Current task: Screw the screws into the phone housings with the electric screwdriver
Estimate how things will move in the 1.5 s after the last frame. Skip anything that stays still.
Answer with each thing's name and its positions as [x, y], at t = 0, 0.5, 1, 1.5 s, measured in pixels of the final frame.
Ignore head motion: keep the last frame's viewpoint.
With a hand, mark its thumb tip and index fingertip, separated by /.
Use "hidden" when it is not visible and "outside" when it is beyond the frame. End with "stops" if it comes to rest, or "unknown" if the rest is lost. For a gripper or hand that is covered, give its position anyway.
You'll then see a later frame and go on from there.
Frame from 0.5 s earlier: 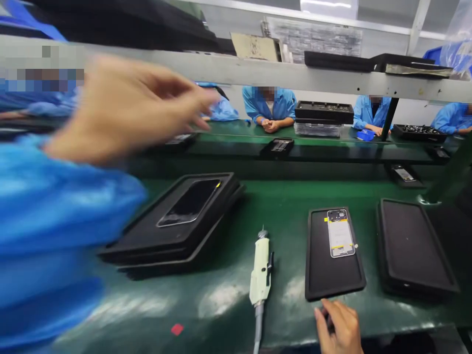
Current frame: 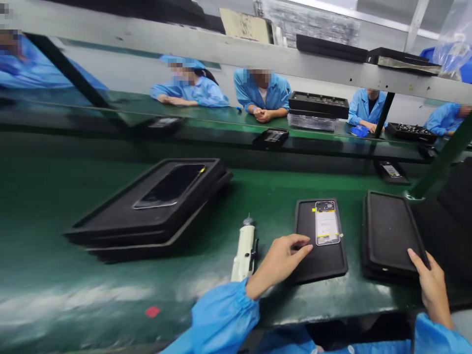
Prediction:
left hand: [310, 246]/[311, 241] [299, 273]/[303, 258] [290, 291]/[293, 271] [263, 299]/[250, 287]
right hand: [412, 252]/[416, 248] [416, 247]/[431, 236] [388, 241]/[384, 233] [355, 270]/[352, 254]

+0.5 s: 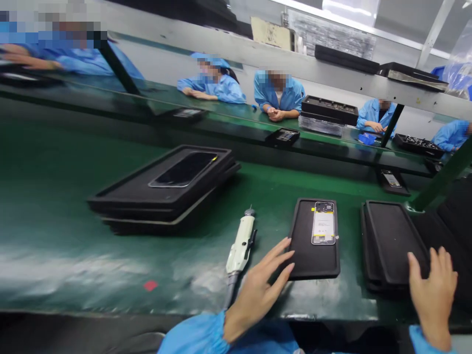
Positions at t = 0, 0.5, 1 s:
left hand: [290, 269]/[296, 255] [279, 287]/[285, 267] [252, 291]/[241, 278]
right hand: [410, 258]/[427, 249] [382, 249]/[379, 241] [346, 274]/[345, 259]

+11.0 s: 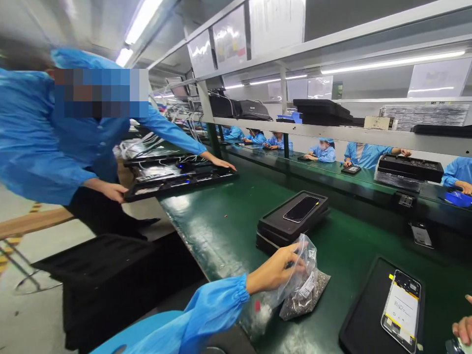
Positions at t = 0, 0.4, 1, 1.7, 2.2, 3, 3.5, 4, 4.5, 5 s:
white electric screwdriver: hidden outside outside [467, 317] [465, 317] [440, 289] [430, 282] [432, 284] [450, 313] [450, 308]
left hand: [303, 267]/[303, 269] [370, 322]/[375, 325] [403, 337]/[403, 339] [403, 338]/[404, 338] [405, 339]/[408, 342] [394, 346]/[392, 350] [393, 345]/[393, 353] [390, 320]/[394, 323] [393, 329]/[401, 324] [394, 334]/[404, 324]

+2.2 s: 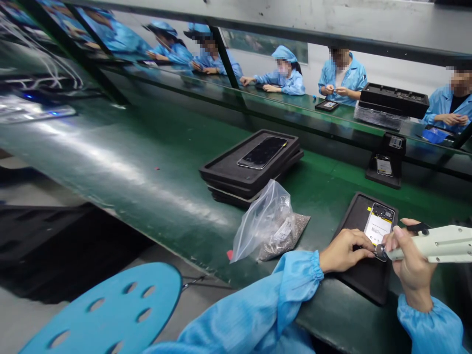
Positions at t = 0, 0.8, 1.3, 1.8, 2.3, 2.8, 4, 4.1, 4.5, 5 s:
white electric screwdriver: [441, 244] [416, 220] [408, 216] [409, 217] [430, 244] [431, 240] [423, 229] [422, 228] [418, 231] [437, 241]
left hand: [378, 258]/[379, 259] [366, 261]/[364, 263] [365, 260]/[364, 265] [365, 246]/[368, 247] [367, 252]/[374, 247] [367, 255]/[376, 247] [354, 236]/[360, 233] stops
right hand: [395, 228]/[403, 223] [383, 213]/[390, 215] [375, 214]/[384, 214] [376, 216]/[382, 216] [399, 229]/[407, 218] [388, 228]/[396, 218] [385, 223]/[392, 226] [385, 223]/[391, 228] [383, 225]/[389, 226] [390, 228]/[398, 222]

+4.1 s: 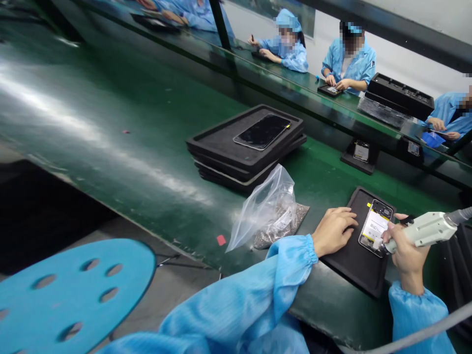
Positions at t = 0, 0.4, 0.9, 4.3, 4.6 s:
white electric screwdriver: [425, 231] [421, 233] [441, 245] hidden [443, 277]
left hand: [351, 231]/[359, 228] [350, 230]/[358, 228] [350, 229]/[357, 229] [278, 217]/[278, 211] [277, 211]/[278, 212]
right hand: [389, 222]/[393, 228] [387, 224]/[391, 225] [396, 228]/[402, 222] unknown

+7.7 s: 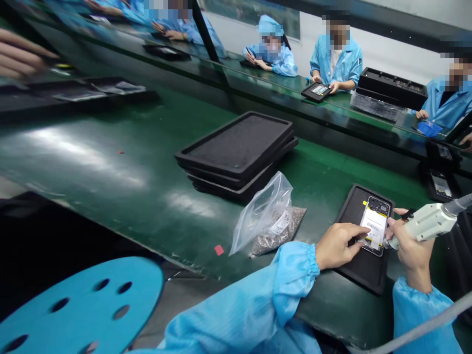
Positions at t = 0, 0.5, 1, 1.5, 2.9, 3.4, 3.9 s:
white electric screwdriver: [426, 223] [427, 224] [425, 223] [423, 224] hidden hidden [415, 250]
clear plastic bag of screws: [268, 218] [268, 218] [268, 218] [268, 218] [272, 229] [267, 226] [262, 228]
left hand: [362, 245]/[371, 232] [363, 243]/[370, 233] [363, 243]/[370, 233] [361, 241]/[370, 232] [266, 234]/[270, 224] [270, 214]/[274, 218] [250, 197]/[256, 197]
right hand: [389, 218]/[395, 219] [390, 218]/[398, 216] [390, 218]/[395, 225] [388, 222]/[393, 231] unknown

